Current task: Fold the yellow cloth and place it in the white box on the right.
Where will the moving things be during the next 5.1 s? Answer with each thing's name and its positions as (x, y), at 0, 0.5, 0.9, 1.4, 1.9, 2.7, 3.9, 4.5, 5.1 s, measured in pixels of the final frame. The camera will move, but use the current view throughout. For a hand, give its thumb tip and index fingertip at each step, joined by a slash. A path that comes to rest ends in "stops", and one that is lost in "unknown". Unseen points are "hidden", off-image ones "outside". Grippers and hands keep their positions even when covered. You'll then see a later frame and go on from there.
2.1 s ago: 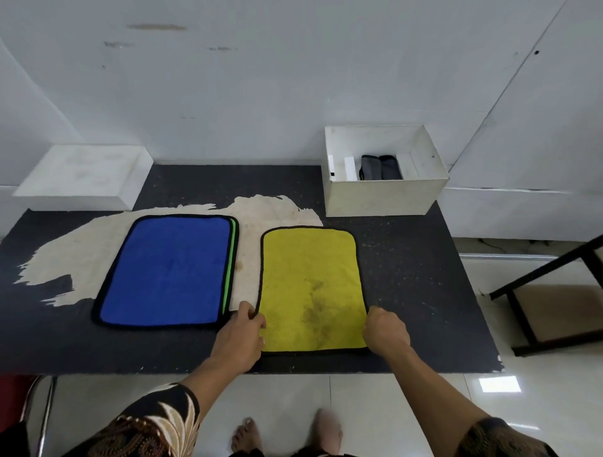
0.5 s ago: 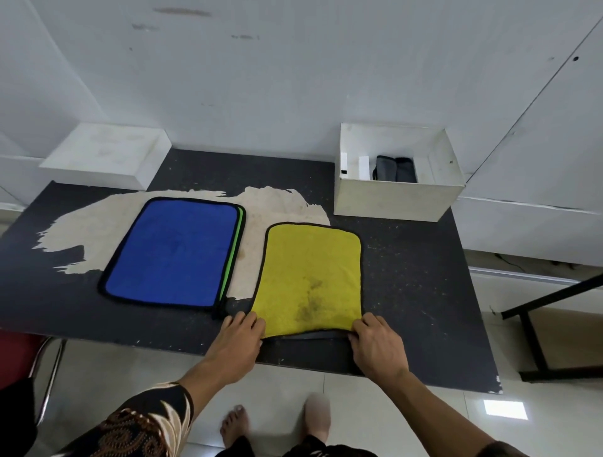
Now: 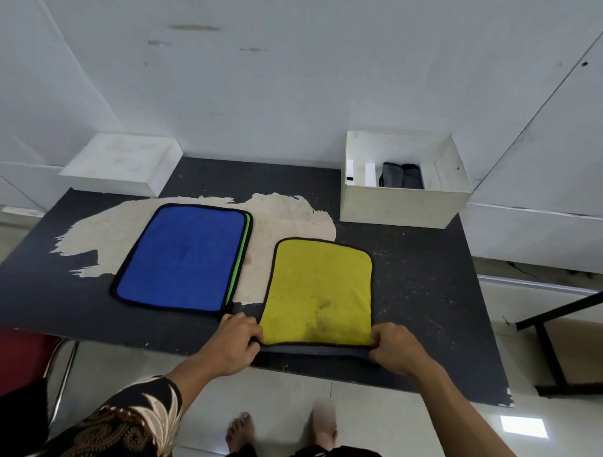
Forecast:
yellow cloth with grey back: (320, 294) (324, 274) (322, 269) (322, 270) (321, 268) (336, 301) (336, 301) (344, 306) (320, 288)
left hand: (257, 339)/(265, 341) (275, 250)/(276, 251) (275, 233)/(275, 232) (280, 248)/(274, 242) (277, 272)/(269, 274) (286, 304)/(283, 311) (373, 293)/(365, 283) (386, 292)/(376, 290) (312, 269)/(317, 269)
right hand: (375, 354)/(376, 349) (380, 269)/(382, 275) (382, 249)/(383, 255) (372, 256)/(381, 253) (360, 286)/(375, 287) (389, 324)/(391, 333) (384, 318)/(386, 315) (369, 313)/(369, 289) (318, 308)/(315, 297)

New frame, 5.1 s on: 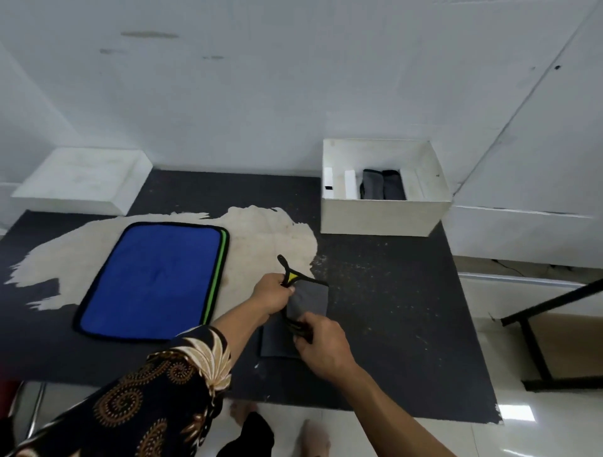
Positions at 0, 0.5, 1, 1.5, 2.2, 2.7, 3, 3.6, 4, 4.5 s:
yellow cloth with grey back: (300, 311) (292, 317) (294, 317) (290, 321) (294, 320) (318, 317) (321, 318) (332, 324) (333, 333) (341, 340)
left hand: (290, 290)/(296, 289) (263, 312)/(274, 298) (272, 320)/(258, 293) (262, 318)/(258, 299) (267, 331)/(261, 307) (300, 317)/(284, 304) (296, 321)/(288, 303) (310, 313)/(302, 297) (350, 308)/(340, 306) (365, 313)/(339, 290)
right hand: (297, 336)/(294, 323) (276, 351)/(269, 338) (276, 348)/(269, 335) (300, 337)/(303, 318) (308, 334)/(314, 318) (338, 330)/(347, 316) (341, 332)/(351, 316) (351, 332)/(361, 328) (354, 334)/(360, 330) (354, 339)/(362, 326)

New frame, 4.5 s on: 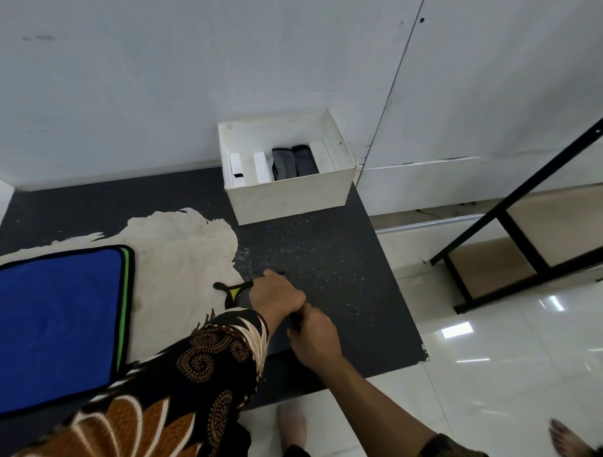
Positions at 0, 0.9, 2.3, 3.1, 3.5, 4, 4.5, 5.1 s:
yellow cloth with grey back: (278, 330) (279, 328) (248, 316) (246, 318) (245, 318) (244, 319) (246, 320) (240, 317)
left hand: (297, 296)/(269, 280) (285, 287)/(263, 280) (231, 294)/(236, 295) (228, 299)/(233, 300) (236, 287)/(232, 298) (232, 286)/(227, 296) (234, 290)/(221, 286) (233, 321)/(229, 319)
right hand: (288, 326)/(295, 311) (285, 328)/(293, 314) (257, 356)/(256, 344) (254, 351)/(249, 340) (249, 359)/(247, 353) (251, 355)/(245, 345) (252, 365)/(241, 342) (251, 344)/(240, 320)

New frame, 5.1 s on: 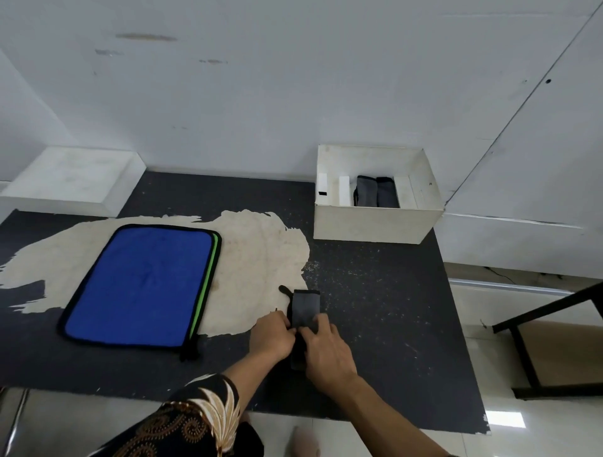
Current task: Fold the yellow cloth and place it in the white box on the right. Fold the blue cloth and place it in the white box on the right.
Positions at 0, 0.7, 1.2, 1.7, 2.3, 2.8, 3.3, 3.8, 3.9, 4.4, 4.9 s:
yellow cloth with grey back: (302, 323) (301, 319) (332, 265) (379, 192) (357, 197) (349, 198) (344, 189) (352, 185) stops
left hand: (293, 325)/(288, 322) (292, 306)/(291, 312) (314, 263)/(317, 271) (367, 196)/(364, 197) (346, 200)/(349, 198) (342, 206)/(342, 203) (353, 191)/(349, 192) (305, 188)/(297, 171) (292, 196)/(282, 178) (147, 278)/(139, 256) (84, 336)/(86, 309)
right hand: (306, 352)/(300, 326) (296, 314)/(298, 305) (335, 245)/(336, 241) (387, 164)/(386, 161) (363, 180)/(362, 173) (363, 184)/(364, 175) (344, 198)/(346, 186) (331, 183)/(340, 166) (319, 194)/(330, 175) (198, 275)/(213, 252) (153, 336)/(165, 309)

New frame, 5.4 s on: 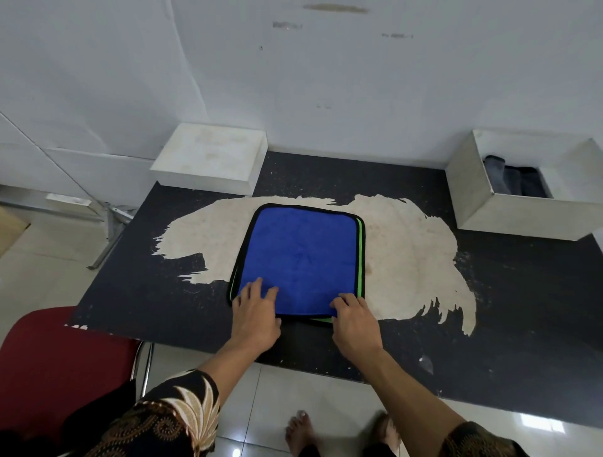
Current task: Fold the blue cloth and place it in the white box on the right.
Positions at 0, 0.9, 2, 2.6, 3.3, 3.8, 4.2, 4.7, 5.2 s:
blue cloth with grey back: (301, 261) (300, 256) (302, 260) (299, 255) (299, 246) (308, 242) (377, 250) (517, 217) (478, 287)
left hand: (280, 316)/(275, 283) (252, 308)/(256, 298) (249, 283)/(247, 278) (241, 277)/(245, 272) (245, 258)/(248, 250) (259, 228)/(262, 225) (316, 225)/(328, 211) (434, 193)/(437, 173) (424, 315)/(405, 299)
right hand: (332, 312)/(331, 298) (349, 311)/(338, 302) (348, 286)/(354, 295) (352, 285)/(342, 277) (349, 274)/(342, 259) (357, 252)/(354, 238) (443, 258)/(447, 236) outside (537, 333)/(543, 315)

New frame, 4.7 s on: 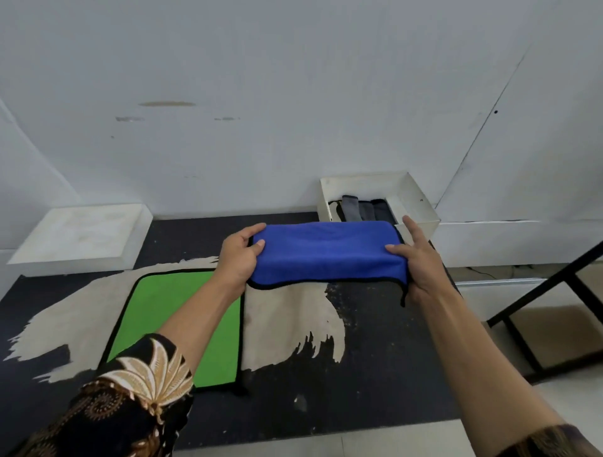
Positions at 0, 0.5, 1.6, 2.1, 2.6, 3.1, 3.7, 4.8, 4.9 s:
blue cloth with grey back: (328, 253) (342, 313) (340, 330) (340, 330) (339, 331) (339, 334) (339, 343) (336, 316) (335, 311)
left hand: (261, 244)/(264, 227) (298, 354)/(284, 342) (300, 399)/(298, 367) (289, 392)/(297, 375) (281, 399)/(292, 381) (280, 400)/(292, 386) (284, 399)/(293, 386) (288, 304)/(286, 308) (285, 294)/(284, 298)
right hand: (386, 249)/(403, 217) (393, 344)/(400, 325) (382, 375)/(383, 351) (385, 383)/(381, 363) (389, 380)/(383, 365) (400, 384)/(394, 372) (412, 393)/(405, 390) (382, 301)/(385, 300) (384, 290)/(387, 291)

